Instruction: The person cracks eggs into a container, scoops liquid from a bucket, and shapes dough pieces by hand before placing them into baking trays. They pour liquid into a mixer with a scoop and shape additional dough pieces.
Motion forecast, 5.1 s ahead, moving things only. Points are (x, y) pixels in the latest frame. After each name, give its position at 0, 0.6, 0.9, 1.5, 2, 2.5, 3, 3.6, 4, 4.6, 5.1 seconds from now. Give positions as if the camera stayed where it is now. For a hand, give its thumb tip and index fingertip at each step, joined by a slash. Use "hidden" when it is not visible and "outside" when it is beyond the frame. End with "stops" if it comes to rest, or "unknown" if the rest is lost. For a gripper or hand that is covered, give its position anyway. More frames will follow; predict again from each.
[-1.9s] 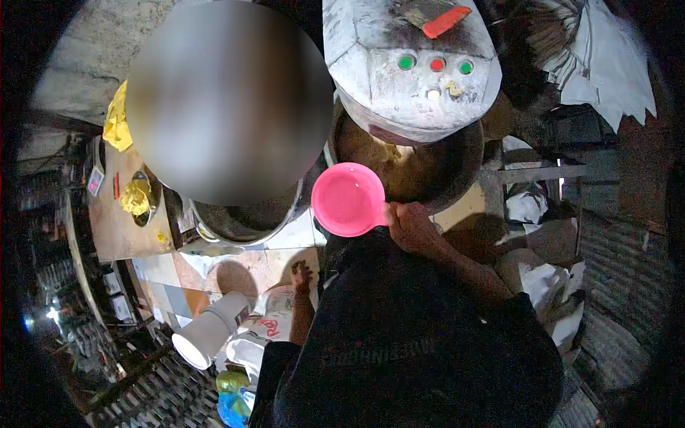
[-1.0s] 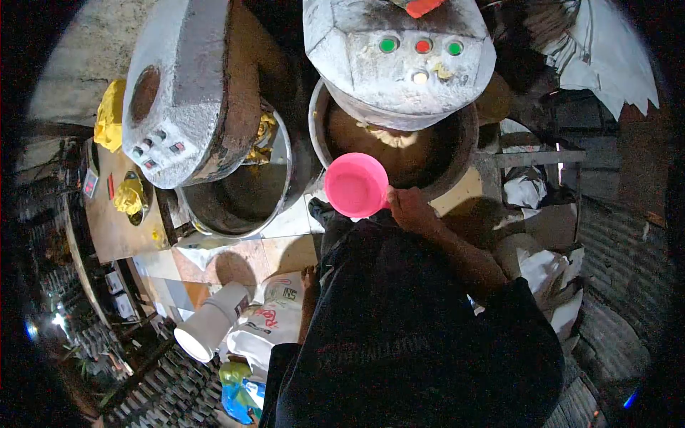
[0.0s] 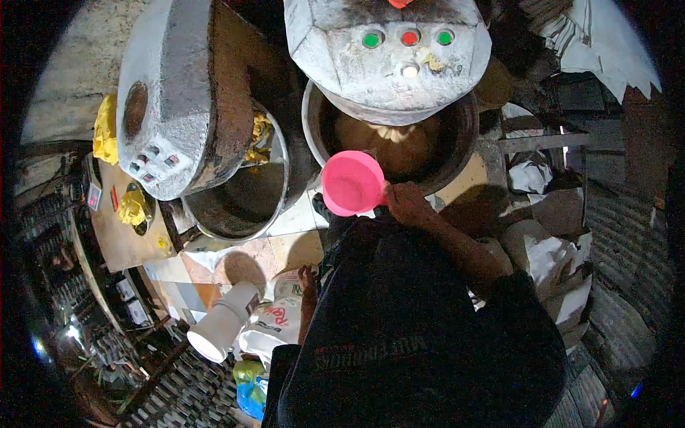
pink plastic scoop: (354, 183) (352, 187) (352, 187) (351, 186) (349, 187) (349, 190) (346, 192) (277, 159) (130, 130) (119, 109) (121, 107)
left hand: (310, 262)/(307, 261) (310, 261)/(310, 257) (310, 260)/(312, 257) (309, 260)/(311, 258) (310, 258)/(312, 258) (312, 260)/(312, 260) (311, 258)/(310, 257) (303, 259)/(303, 261) (325, 290)/(331, 290) (312, 309)/(320, 308) (252, 298)/(258, 296)
right hand: (387, 199)/(384, 183) (385, 199)/(386, 190) (384, 199)/(384, 188) (384, 195)/(384, 186) (380, 192)/(386, 193) (381, 197)/(384, 195) (378, 198)/(383, 195) (311, 149)/(329, 145) (122, 102)/(152, 97) (113, 91)/(126, 91) (116, 89)/(131, 91)

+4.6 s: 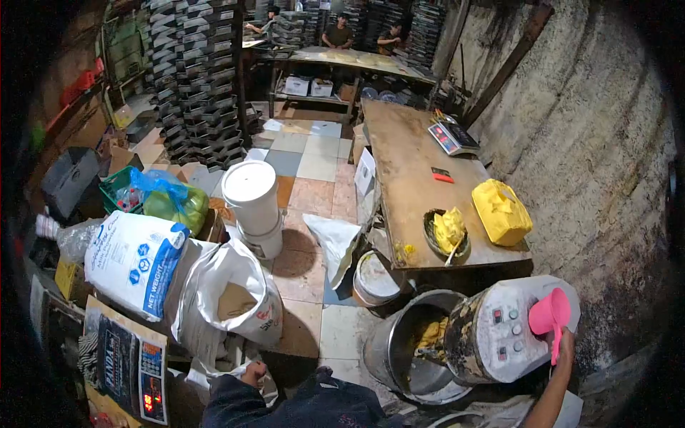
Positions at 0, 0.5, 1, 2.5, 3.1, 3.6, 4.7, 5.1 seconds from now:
pink plastic scoop: (550, 315) (549, 315) (556, 298) hidden hidden hidden hidden hidden
left hand: (263, 358)/(259, 362) (307, 315)/(303, 317) (315, 316)/(316, 319) (302, 182)/(304, 184) (266, 161)/(264, 164) (271, 124)/(272, 127) (264, 99)/(264, 101) (269, 85)/(268, 88)
right hand: (564, 322)/(556, 332) (563, 323)/(554, 334) (564, 304)/(565, 307) (387, 114)/(389, 114) (333, 91)/(335, 90) (338, 151)/(340, 154) (318, 107)/(318, 107) (312, 94)/(313, 97)

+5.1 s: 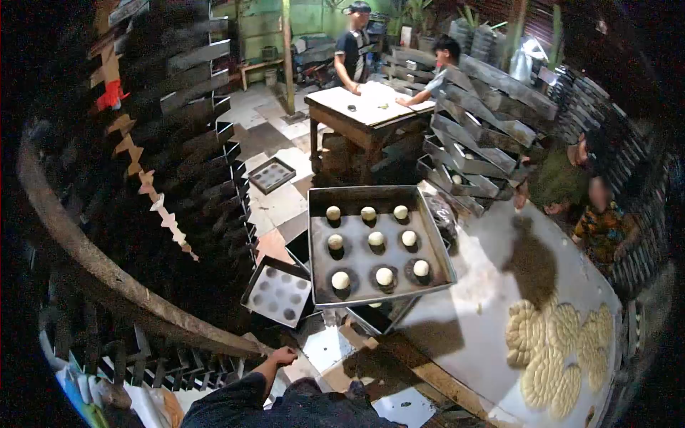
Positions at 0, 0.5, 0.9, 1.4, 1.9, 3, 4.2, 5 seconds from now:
empty square metal baking tray: (278, 292) (278, 292) (280, 292) (281, 293) (258, 243) (375, 237) (391, 238) (391, 238)
pale dough piece: hidden hidden hidden hidden hidden hidden (512, 350) (469, 359)
pale dough piece: hidden hidden hidden hidden hidden hidden (521, 355) (514, 392)
left hand: (298, 354)/(294, 355) (282, 346)/(278, 351) (294, 331)/(290, 341) (290, 326)/(289, 332) (247, 274)/(259, 270) (359, 288)/(358, 294) (517, 350)/(511, 349) (479, 358)/(474, 358)
right hand: (391, 416)/(393, 415) (371, 400)/(379, 400) (359, 401)/(370, 405) (364, 382)/(374, 387) (384, 390)/(389, 392) outside (526, 353)/(521, 354) (520, 384)/(519, 384)

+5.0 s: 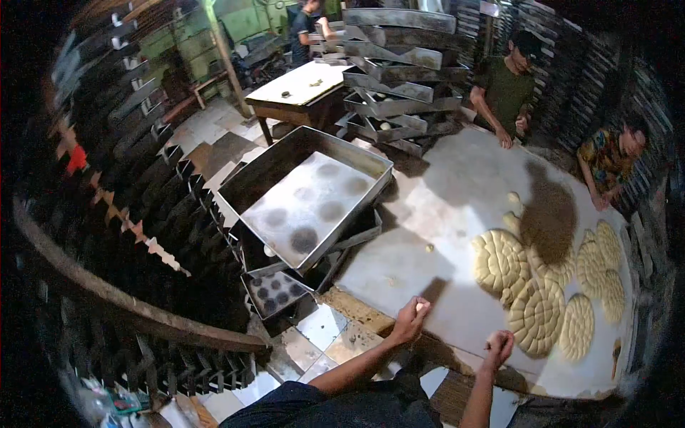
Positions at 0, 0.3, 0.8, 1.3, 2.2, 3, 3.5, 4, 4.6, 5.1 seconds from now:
pale dough piece: (420, 307) (428, 317) (432, 313) (439, 282) (416, 298) (430, 277) (453, 314) (454, 305) (432, 317) (427, 296)
pale dough piece: (493, 340) (494, 347) (494, 338) (492, 317) (460, 280) (446, 281) (490, 320) (473, 329) (485, 337) (489, 320)
left hand: (429, 304)/(427, 305) (436, 318)/(439, 312) (438, 314)/(446, 306) (447, 289)/(449, 280) (424, 295)/(429, 290) (439, 268)/(442, 262) (465, 310)/(461, 307) (454, 306)/(457, 297) (440, 312)/(445, 306) (437, 296)/(441, 290)
right hand: (498, 330)/(498, 329) (489, 337)/(490, 336) (480, 336)/(483, 330) (481, 314)/(485, 312) (452, 268)/(453, 265) (444, 268)/(446, 273) (481, 313)/(490, 310) (466, 328)/(471, 321) (474, 337)/(477, 330) (483, 317)/(485, 314)

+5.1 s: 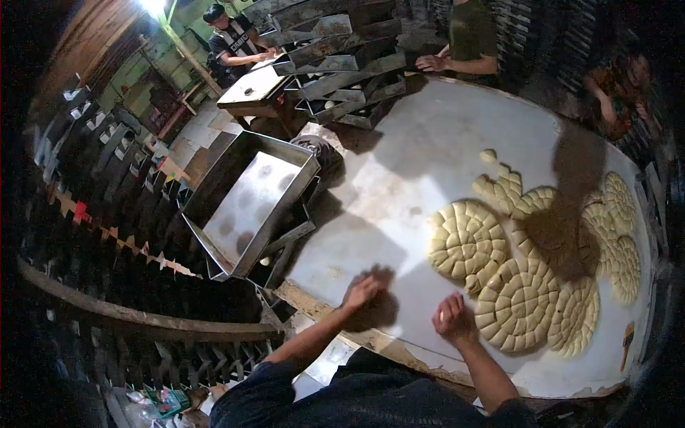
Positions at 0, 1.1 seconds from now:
pale dough piece: (369, 288) (325, 284)
pale dough piece: (443, 316) (373, 304)
left hand: (381, 288)/(387, 280) (334, 284)/(336, 264)
right hand: (435, 311)/(439, 308) (372, 299)/(375, 295)

